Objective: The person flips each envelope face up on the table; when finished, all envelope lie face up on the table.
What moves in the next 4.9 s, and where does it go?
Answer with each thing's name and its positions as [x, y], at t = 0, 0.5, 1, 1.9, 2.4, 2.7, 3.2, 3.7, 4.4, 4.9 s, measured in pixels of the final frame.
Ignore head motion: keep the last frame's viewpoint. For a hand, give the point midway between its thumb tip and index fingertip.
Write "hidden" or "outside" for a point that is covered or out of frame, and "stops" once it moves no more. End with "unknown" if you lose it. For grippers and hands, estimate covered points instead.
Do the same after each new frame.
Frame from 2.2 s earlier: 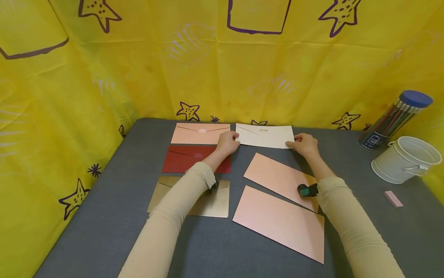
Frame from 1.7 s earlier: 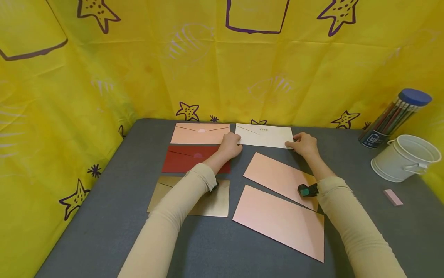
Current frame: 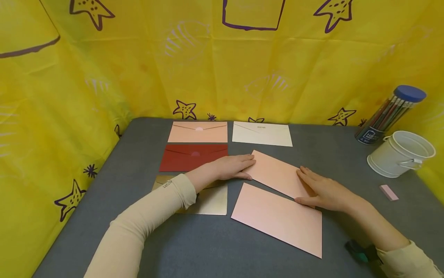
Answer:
peach envelope: [280, 176] [280, 175] [282, 168] [280, 161] [277, 155] [270, 154] [265, 158] stops
left hand: [252, 170] [252, 172] [254, 164] [245, 154] [240, 153] [235, 153] [232, 155] [235, 159] [234, 166] [234, 166]
right hand: [296, 186] [296, 187] [301, 179] [307, 171] [302, 164] [298, 163] [293, 161] stops

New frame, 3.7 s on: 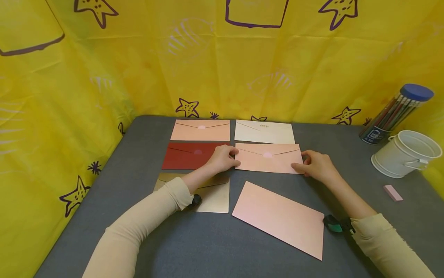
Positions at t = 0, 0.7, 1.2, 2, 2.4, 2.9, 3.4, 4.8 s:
light pink envelope: [280, 219] [280, 219] [280, 219] [280, 219] [280, 219] [279, 219] [279, 217] [283, 194]
left hand: [237, 158] [236, 164] [237, 165] [248, 200] [247, 209] [247, 207] [247, 209] [245, 181]
right hand: [296, 162] [296, 163] [296, 163] [295, 181] [291, 218] [294, 231] [294, 229] [318, 203]

